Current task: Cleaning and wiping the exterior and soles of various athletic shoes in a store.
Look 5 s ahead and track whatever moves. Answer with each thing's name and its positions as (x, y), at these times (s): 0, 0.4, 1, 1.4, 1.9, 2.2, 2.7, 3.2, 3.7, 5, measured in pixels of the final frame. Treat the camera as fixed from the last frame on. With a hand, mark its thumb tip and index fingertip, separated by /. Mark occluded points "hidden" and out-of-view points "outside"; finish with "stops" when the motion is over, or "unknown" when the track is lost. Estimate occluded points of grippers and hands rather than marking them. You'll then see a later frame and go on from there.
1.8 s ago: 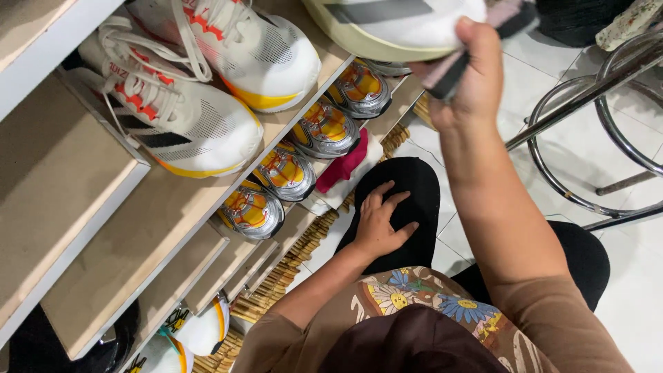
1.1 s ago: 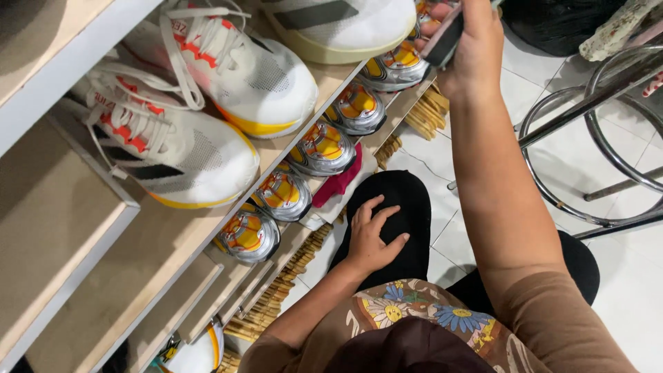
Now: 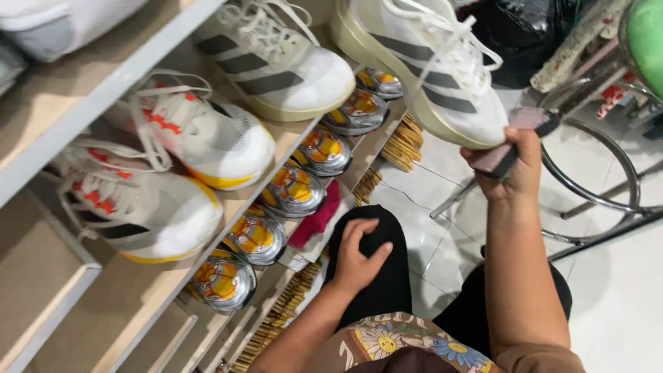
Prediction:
white sneaker with grey stripes: (425, 67) (447, 141) (487, 190) (484, 186) (471, 181) (460, 171) (460, 161) (459, 169) (464, 171) (464, 183)
green and black cleaning sponge: (515, 143) (530, 197) (544, 199) (535, 195) (521, 208) (512, 201) (463, 200) (508, 176) (512, 176) (525, 173)
left hand: (389, 246)/(377, 224) (439, 169)/(435, 151) (473, 207)/(466, 161) (459, 205)/(450, 150) (432, 162)/(467, 180) (439, 169)/(452, 172) (446, 170)/(441, 152) (449, 176)/(436, 153) (450, 179)/(442, 157) (445, 173)/(440, 163)
right hand: (514, 130)/(486, 113) (540, 188)/(510, 167) (542, 189)/(524, 172) (517, 186)/(523, 175) (482, 217)/(506, 197) (491, 211)/(497, 190) (449, 216)/(468, 181) (495, 189)/(521, 168) (495, 185)/(526, 165) (522, 174)/(552, 156)

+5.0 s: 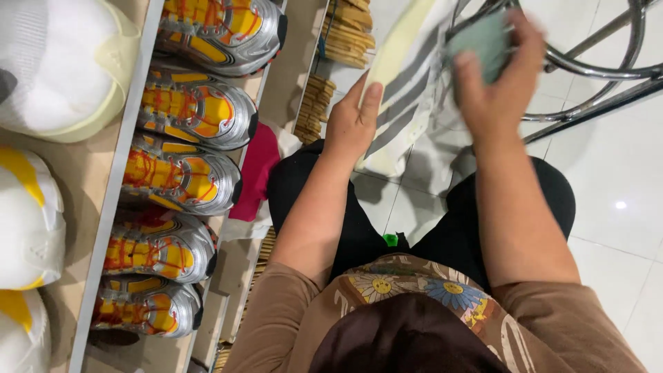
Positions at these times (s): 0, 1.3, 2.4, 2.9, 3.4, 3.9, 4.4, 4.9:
white sneaker with grey stripes: (406, 88) (419, 92) (427, 103) (442, 87) (444, 79) (444, 82) (447, 79) (443, 74)
green and black cleaning sponge: (479, 52) (499, 52) (509, 57) (526, 43) (529, 45) (530, 48) (531, 46) (522, 54)
left hand: (376, 83)/(372, 67) (387, 97)/(385, 71) (382, 77)/(390, 86) (401, 153)/(392, 69) (395, 132)/(397, 64) (401, 129)/(398, 66) (400, 131)/(405, 68) (398, 114)/(402, 71)
right hand: (475, 54)/(515, 13) (500, 46)/(540, 11) (504, 45)/(510, 16) (522, 27)/(530, 14) (529, 29)/(537, 9) (531, 33)/(537, 14) (534, 29)/(541, 6) (532, 35)/(536, 14)

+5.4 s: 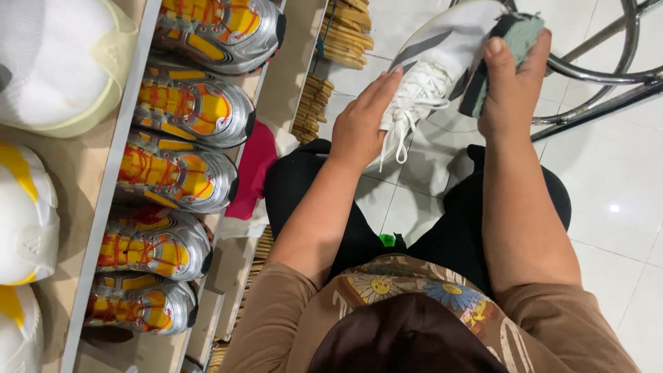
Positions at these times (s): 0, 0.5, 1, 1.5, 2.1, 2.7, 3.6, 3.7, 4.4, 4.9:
white sneaker with grey stripes: (435, 67) (393, 77) (387, 77) (379, 73) (398, 73) (399, 76) (392, 79) (395, 79) (355, 73) (390, 55)
green and black cleaning sponge: (502, 57) (493, 34) (474, 57) (446, 82) (447, 92) (445, 88) (442, 88) (445, 84) (451, 58) (400, 102)
left hand: (402, 117)/(395, 70) (363, 92)/(359, 54) (364, 91)/(359, 62) (332, 74)/(342, 59) (358, 78)/(352, 73) (368, 86)/(387, 70) (318, 71)/(367, 62) (315, 78)/(365, 68) (312, 74)/(337, 57) (342, 72)/(363, 71)
right hand: (499, 46)/(525, 17) (478, 31)/(520, 5) (458, 57)/(490, 35) (441, 76)/(450, 57) (429, 94)/(436, 41) (428, 92)/(435, 42) (426, 104)/(429, 43) (432, 104)/(419, 52) (438, 61)/(469, 41) (382, 119)/(419, 80)

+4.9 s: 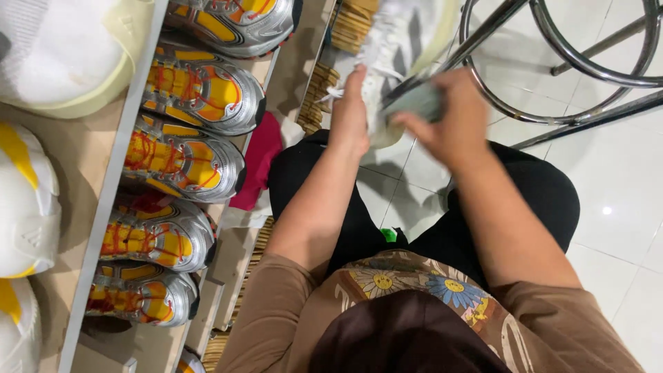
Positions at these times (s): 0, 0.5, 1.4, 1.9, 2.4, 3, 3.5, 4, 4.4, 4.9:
white sneaker with grey stripes: (404, 52) (422, 52) (413, 58) (421, 58) (403, 72) (381, 65) (398, 71) (392, 54) (364, 65) (383, 71)
green and black cleaning sponge: (414, 102) (409, 93) (485, 65) (477, 60) (469, 55) (411, 102) (460, 85) (413, 109) (457, 139) (445, 118)
left hand: (354, 68)/(375, 67) (359, 68)/(372, 71) (372, 79)/(377, 81) (369, 72)/(387, 79) (358, 74)/(378, 75) (342, 74)/(367, 66) (352, 71)/(373, 68) (345, 71)/(367, 65) (325, 59)/(355, 47) (338, 56)/(371, 49)
right hand: (394, 118)/(435, 80) (403, 102)/(444, 73) (470, 67)/(518, 47) (392, 113)/(423, 91) (464, 53)/(502, 44) (408, 90)/(435, 84) (457, 77)/(473, 71) (403, 106)/(424, 92) (441, 131)/(452, 118) (446, 85)/(423, 85)

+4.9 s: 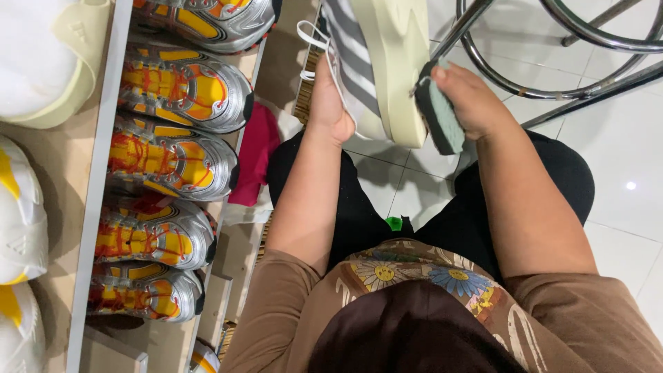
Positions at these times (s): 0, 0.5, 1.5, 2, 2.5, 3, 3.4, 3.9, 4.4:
white sneaker with grey stripes: (375, 62) (386, 59) (373, 51) (381, 67) (394, 60) (407, 58) (390, 63) (358, 123) (352, 167)
green and black cleaning sponge: (439, 106) (447, 87) (441, 81) (428, 84) (447, 77) (443, 95) (434, 98) (440, 81) (438, 97)
left hand: (329, 50)/(362, 40) (376, 66)/(376, 42) (373, 63)/(367, 53) (356, 65)/(374, 59) (354, 60)/(377, 50) (366, 58)/(351, 54) (347, 74)/(379, 59) (295, 154)/(336, 127) (278, 208)/(317, 188)
right hand: (437, 72)/(415, 74) (462, 39)/(430, 50) (429, 77)/(471, 59) (409, 93)/(450, 74) (477, 32)/(438, 49) (446, 76)/(438, 34) (426, 95)/(445, 61) (427, 59)/(447, 46) (460, 51)/(395, 68)

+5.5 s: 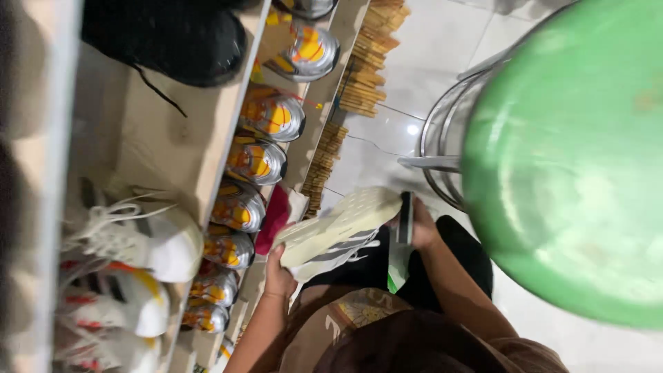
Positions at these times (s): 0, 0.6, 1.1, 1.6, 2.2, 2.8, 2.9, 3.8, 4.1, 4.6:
white sneaker with grey stripes: (337, 233) hidden hidden hidden hidden outside outside outside stops
green and black cleaning sponge: (402, 230) outside outside outside outside (381, 100) (329, 104) outside outside outside
green stool with chrome legs: (549, 166) (549, 166) (549, 166) (549, 166) (549, 166) (549, 166) (549, 166) (549, 166) (549, 166) (578, 66)
left hand: (282, 247)/(294, 224) (383, 189)/(403, 148) (460, 132)/(444, 102) outside (465, 60)/(516, 43) (407, 174)/(415, 173) (394, 174)/(396, 178) (448, 138)/(444, 143) (538, 134)/(535, 154) (621, 146)/(555, 135)
right hand: (407, 205)/(399, 195) outside outside outside outside (341, 63)/(341, 89) (293, 68)/(295, 95) outside outside outside

